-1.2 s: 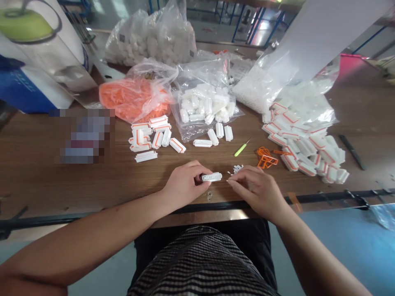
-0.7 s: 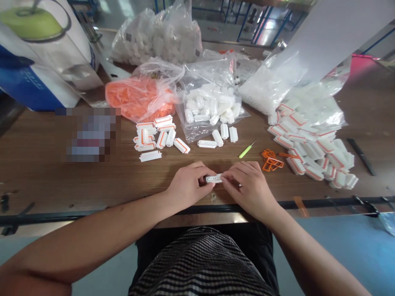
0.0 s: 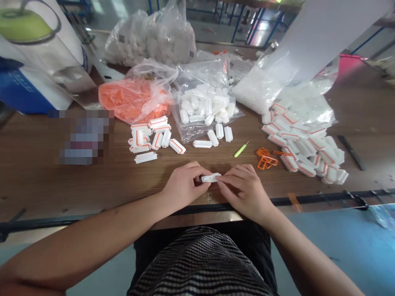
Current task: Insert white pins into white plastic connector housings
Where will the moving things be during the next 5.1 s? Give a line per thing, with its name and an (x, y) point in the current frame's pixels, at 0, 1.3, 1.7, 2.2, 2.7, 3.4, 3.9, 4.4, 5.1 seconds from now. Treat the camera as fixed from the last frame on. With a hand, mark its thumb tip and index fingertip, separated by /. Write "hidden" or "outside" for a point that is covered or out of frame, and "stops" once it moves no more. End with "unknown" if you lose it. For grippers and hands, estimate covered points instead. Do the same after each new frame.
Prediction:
right hand: (224, 179)/(218, 181) (234, 181)/(234, 187) (220, 176)/(219, 182) (225, 180)/(219, 181) (250, 178)/(249, 181) (253, 175)/(251, 180) (253, 177)/(250, 179) (251, 177)/(251, 183) (221, 176)/(221, 181)

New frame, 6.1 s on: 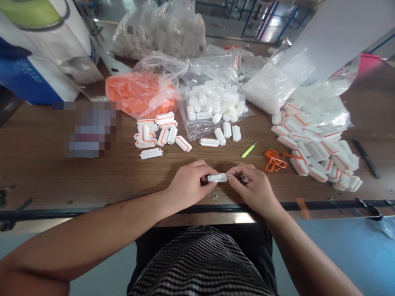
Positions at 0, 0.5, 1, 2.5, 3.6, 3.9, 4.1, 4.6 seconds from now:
right hand: (228, 174)/(227, 179) (227, 176)/(225, 178) (228, 178)/(224, 180) (253, 176)/(250, 180) (229, 177)/(227, 183) (230, 181)/(225, 181) (234, 181)/(228, 181) (258, 167)/(256, 170)

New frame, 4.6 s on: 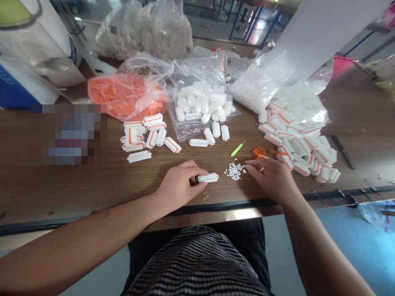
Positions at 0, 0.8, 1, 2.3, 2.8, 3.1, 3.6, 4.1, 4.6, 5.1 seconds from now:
green-handled pick tool: (238, 148) (238, 148) (238, 148) (238, 148) (237, 150) (233, 152) (243, 141) (230, 163) stops
left hand: (205, 182)/(210, 177) (204, 182)/(209, 177) (204, 183)/(210, 177) (203, 182)/(210, 178) (202, 182)/(207, 175) (203, 183)/(206, 176) (201, 183)/(202, 176) stops
right hand: (247, 166)/(245, 169) (250, 168)/(249, 173) (250, 169)/(250, 174) (224, 177)/(218, 175) (241, 146)/(243, 149) (240, 152)/(240, 155) (235, 140)/(227, 145) (214, 153)/(217, 173) stops

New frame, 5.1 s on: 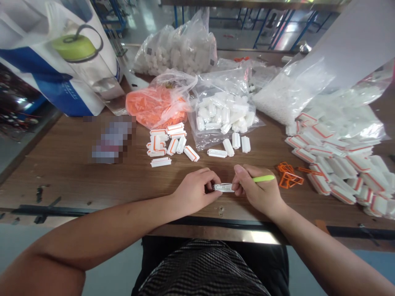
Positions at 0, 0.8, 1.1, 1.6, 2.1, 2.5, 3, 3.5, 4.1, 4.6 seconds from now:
green-handled pick tool: (251, 181) (257, 185) (253, 183) (250, 184) (248, 179) (243, 189) (247, 189) (250, 190) (246, 189) (253, 187)
right hand: (235, 167)/(236, 188) (239, 170)/(236, 190) (236, 169)/(233, 190) (234, 170)/(233, 192) (233, 164)/(233, 186) (228, 176)/(232, 196) (233, 174)/(232, 193) (234, 175)/(232, 193) (232, 174)/(231, 193) (237, 172)/(235, 192)

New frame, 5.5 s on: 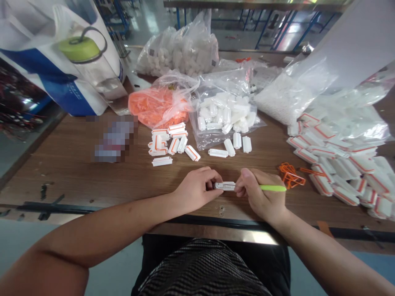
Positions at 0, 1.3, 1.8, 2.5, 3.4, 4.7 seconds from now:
green-handled pick tool: (259, 187) (249, 189) (251, 187) (253, 186) (263, 184) (258, 186)
right hand: (242, 171)/(237, 191) (235, 175)/(236, 194) (236, 173)/(235, 192) (238, 171)/(237, 192) (244, 168)/(239, 189) (242, 169)/(238, 190)

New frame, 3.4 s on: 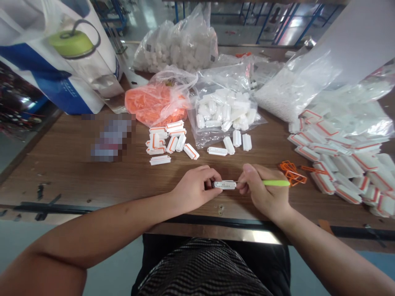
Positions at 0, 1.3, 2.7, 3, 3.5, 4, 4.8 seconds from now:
green-handled pick tool: (262, 183) (258, 185) (261, 183) (256, 181) (259, 184) (261, 180) (250, 189)
right hand: (243, 167)/(239, 188) (241, 168)/(237, 189) (242, 166)/(240, 188) (240, 166)/(238, 188) (242, 168)/(239, 189) (244, 164)/(241, 186) (237, 174)/(238, 193)

